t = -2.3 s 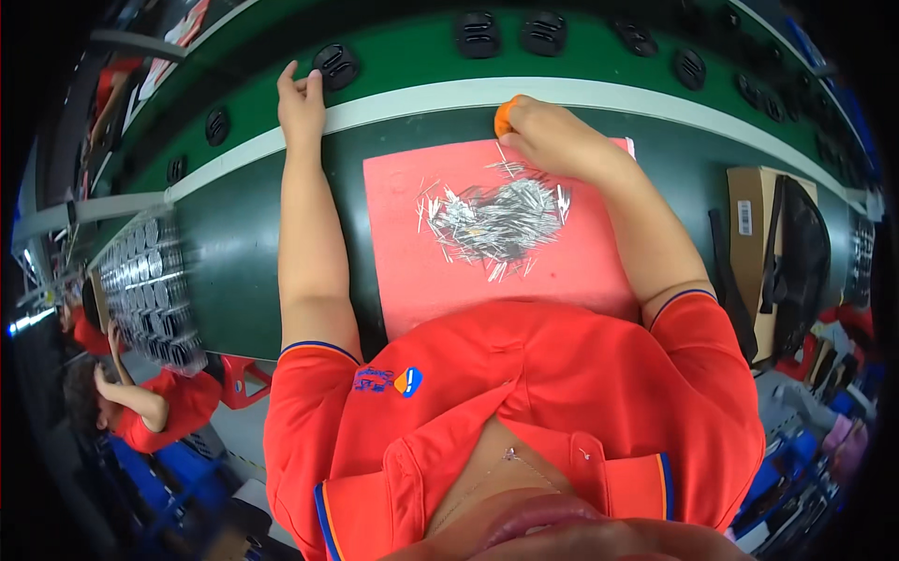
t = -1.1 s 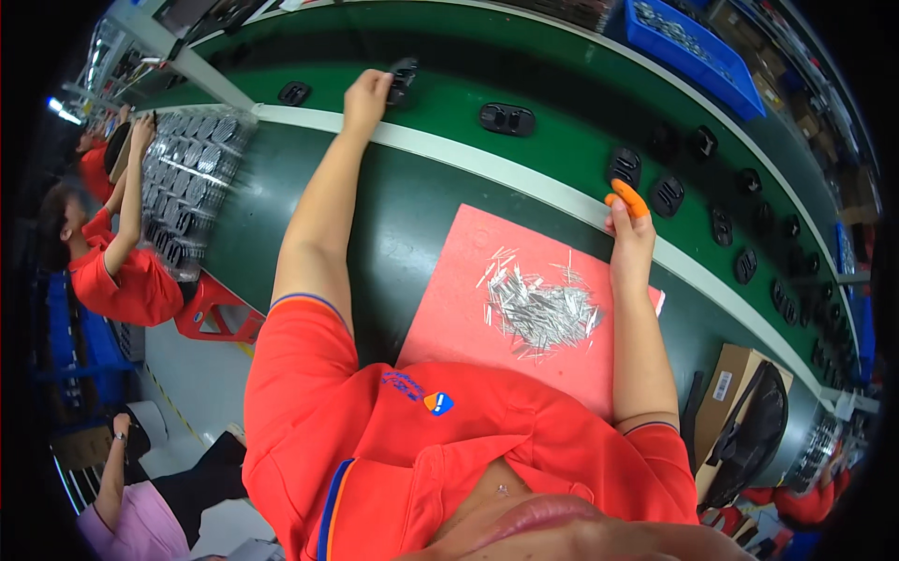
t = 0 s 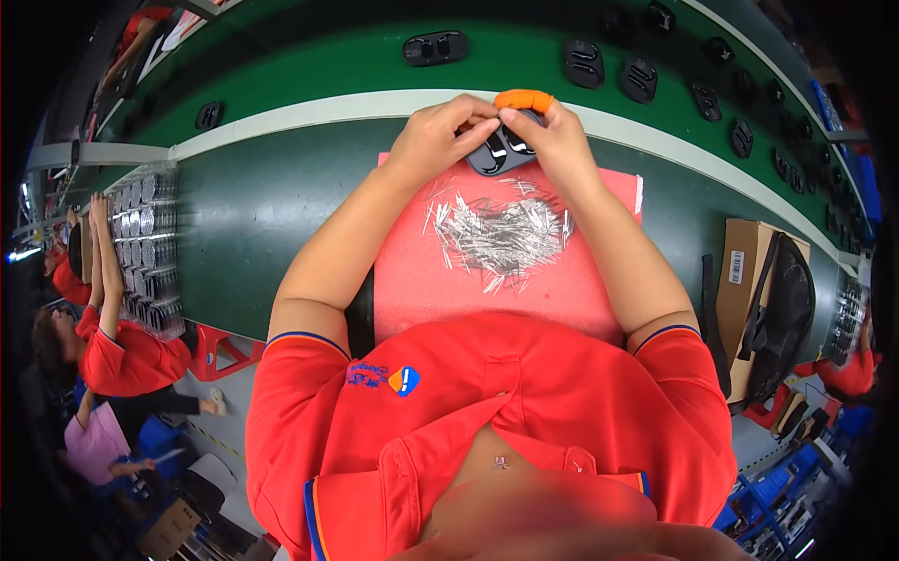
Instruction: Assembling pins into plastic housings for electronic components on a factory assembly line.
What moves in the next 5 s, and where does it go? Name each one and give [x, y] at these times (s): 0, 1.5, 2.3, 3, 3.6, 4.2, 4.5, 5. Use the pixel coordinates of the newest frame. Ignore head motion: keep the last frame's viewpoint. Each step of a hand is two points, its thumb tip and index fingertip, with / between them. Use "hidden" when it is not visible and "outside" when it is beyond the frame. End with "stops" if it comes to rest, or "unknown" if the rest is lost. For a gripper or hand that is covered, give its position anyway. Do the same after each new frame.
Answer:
black oval plastic housing: [500, 150] [379, 45] stops
black oval plastic housing: [209, 115] [237, 90] [468, 126] [467, 137] [280, 70] [271, 79] stops
left hand: [490, 124]/[491, 107] [227, 91]/[223, 97] [459, 111]/[461, 98] [456, 114]/[456, 101] [271, 61]/[260, 49] [116, 299]/[103, 263] outside outside
right hand: [508, 110]/[505, 95] [500, 165]/[495, 148] [494, 89]/[493, 76] [472, 97]/[467, 83] [495, 86]/[488, 77] [511, 73]/[501, 67] [502, 71]/[494, 64] [481, 72]/[476, 67]

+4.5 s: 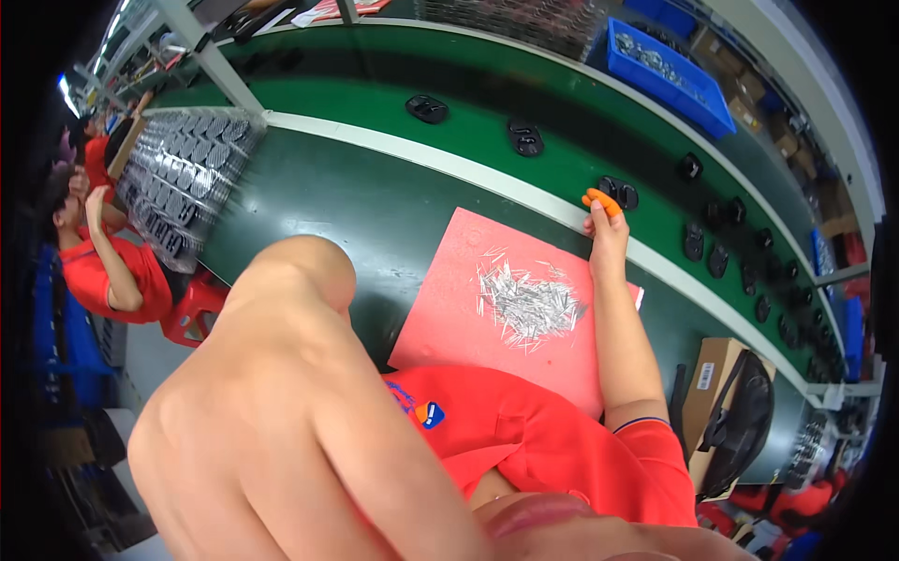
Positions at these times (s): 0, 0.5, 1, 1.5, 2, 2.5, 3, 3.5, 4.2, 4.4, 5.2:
left hand: outside/[298, 551] outside/[188, 520] [173, 459]/[216, 422] [325, 506]/[391, 501] [337, 265]/[367, 267] [485, 174]/[485, 175] [553, 198]/[572, 200] [531, 195]/[536, 198] [487, 190]/[555, 188] [480, 210]/[532, 254] [367, 88]/[443, 40]
right hand: [597, 201]/[591, 192] [581, 195]/[576, 188] [569, 194]/[566, 188] [553, 193]/[552, 189] [541, 190]/[541, 187] [529, 175]/[524, 171] [512, 290]/[469, 261] [470, 290]/[428, 252] [442, 255]/[414, 216] [471, 254]/[423, 209] [540, 102]/[515, 64]

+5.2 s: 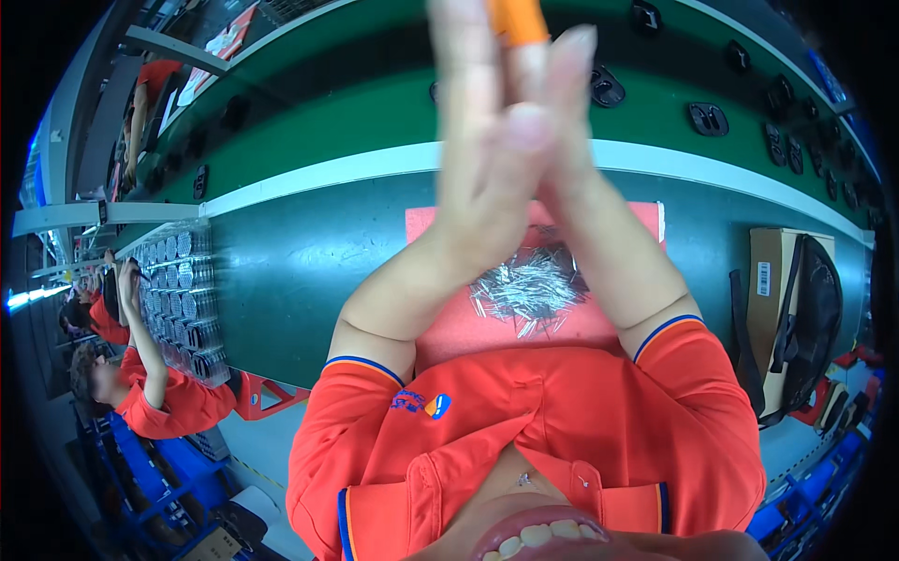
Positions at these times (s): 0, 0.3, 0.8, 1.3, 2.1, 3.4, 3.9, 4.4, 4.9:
left hand: [251, 175]/[320, 4] [323, 184]/outside [645, 225]/[594, 53] [640, 213]/[554, 8] [747, 108]/[701, 98] [830, 307]/[870, 303] [814, 211]/[851, 205] [782, 185]/[817, 163] [770, 189]/[768, 189]
right hand: [568, 34]/outside [508, 110]/[440, 73] [724, 72]/outside [717, 69]/outside [746, 67]/[706, 52] [854, 263]/[847, 250] [859, 266]/[851, 257] [868, 273]/[860, 267] [873, 282]/[866, 279]

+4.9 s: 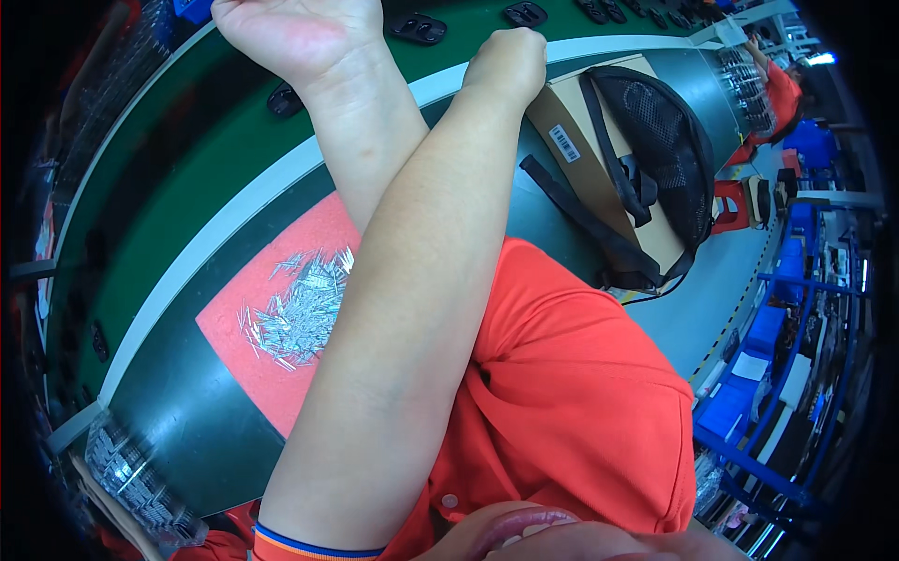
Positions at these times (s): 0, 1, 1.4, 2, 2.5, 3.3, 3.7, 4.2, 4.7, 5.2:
black oval plastic housing: [98, 341] [98, 341] [98, 341] [98, 341] [98, 341] [98, 341] [98, 341] [124, 284] [151, 237] [172, 229]
left hand: [516, 52]/[516, 55] [531, 85]/[502, 85] [626, 244]/[587, 240] [566, 323]/[580, 279] [231, 319]/[244, 302] [169, 254]/[187, 249] [106, 307]/[101, 314] [116, 295]/[114, 301] [149, 247]/[155, 235] [161, 235]/[159, 218]
right hand: [700, 44]/[679, 43] [750, 54]/[742, 58] outside outside unknown

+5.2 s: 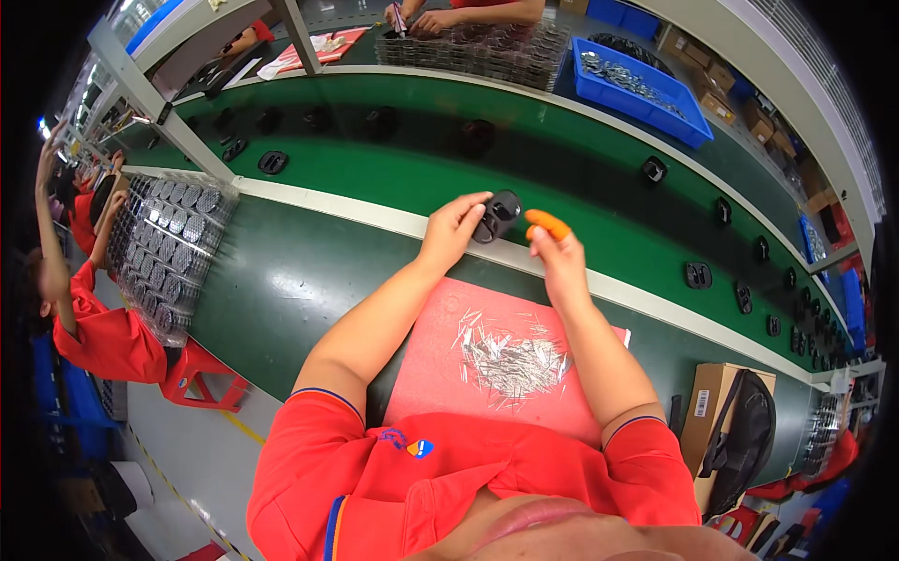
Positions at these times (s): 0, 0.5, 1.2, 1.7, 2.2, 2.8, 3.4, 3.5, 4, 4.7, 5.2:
black oval plastic housing: [496, 216] [517, 258] [517, 261] [517, 255] [518, 257] [513, 255] [417, 182] [510, 203] stops
black oval plastic housing: [272, 161] [272, 161] [272, 161] [272, 161] [272, 161] [272, 161] [272, 161] [272, 161] [338, 176] [525, 262] [520, 267]
left hand: [480, 206]/[486, 194] [509, 242]/[518, 228] [509, 243]/[515, 231] [507, 238]/[512, 228] [507, 242]/[512, 231] [510, 236]/[517, 224] [420, 176]/[413, 166] [416, 171]/[410, 160] [331, 166]/[329, 162] [502, 239]/[504, 229] [503, 246]/[504, 238]
right hand: [533, 231]/[528, 214] [533, 232]/[535, 221] [532, 230]/[525, 223] [531, 227]/[527, 217] [530, 231]/[527, 221] [526, 230]/[527, 218] [523, 306]/[527, 302] [523, 303]/[527, 300] [503, 307]/[510, 299] [534, 226]/[534, 211] [516, 239]/[515, 228]

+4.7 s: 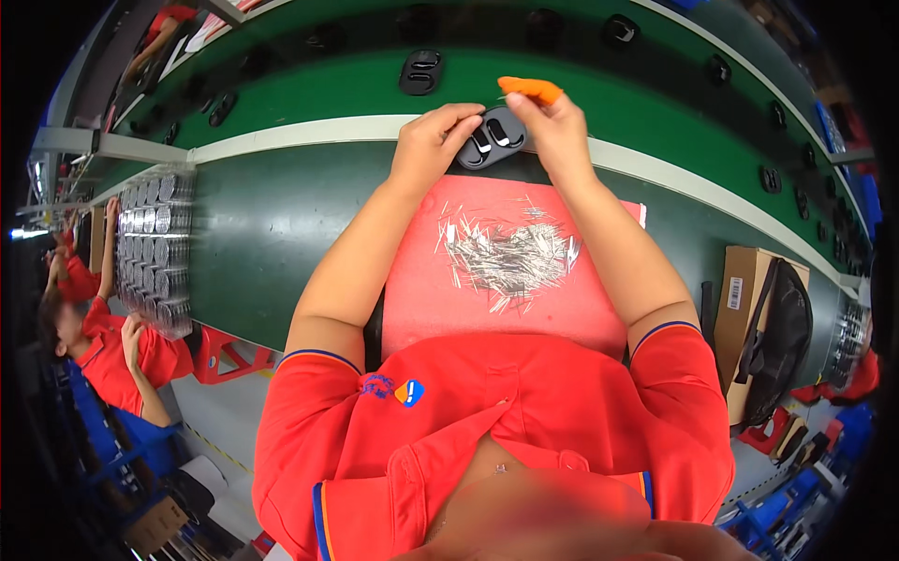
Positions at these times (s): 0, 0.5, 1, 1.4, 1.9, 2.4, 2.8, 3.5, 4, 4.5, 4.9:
black oval plastic housing: [492, 139] [487, 145] [408, 91] [374, 81] [394, 72] stops
black oval plastic housing: [222, 108] [222, 108] [222, 108] [222, 108] [244, 96] [253, 97] [263, 87] [470, 133] [464, 139] [438, 115] [364, 80]
left hand: [475, 118]/[476, 107] [478, 126]/[478, 116] [397, 80]/[394, 72] [369, 80]/[356, 73] [253, 105]/[244, 102] [273, 97]/[258, 97] [270, 88]/[267, 93] [471, 121]/[472, 108] [471, 126]/[471, 114] [436, 109]/[438, 93] [370, 70]/[361, 63]
right hand: [510, 96]/[509, 80] [492, 115]/[490, 103] [484, 147]/[483, 133] [486, 209]/[492, 198] [472, 159]/[467, 149] [482, 121]/[474, 107] [483, 114]/[477, 100] [511, 93]/[509, 78] [489, 110]/[485, 101] [498, 107]/[504, 84] [443, 216]/[444, 202]

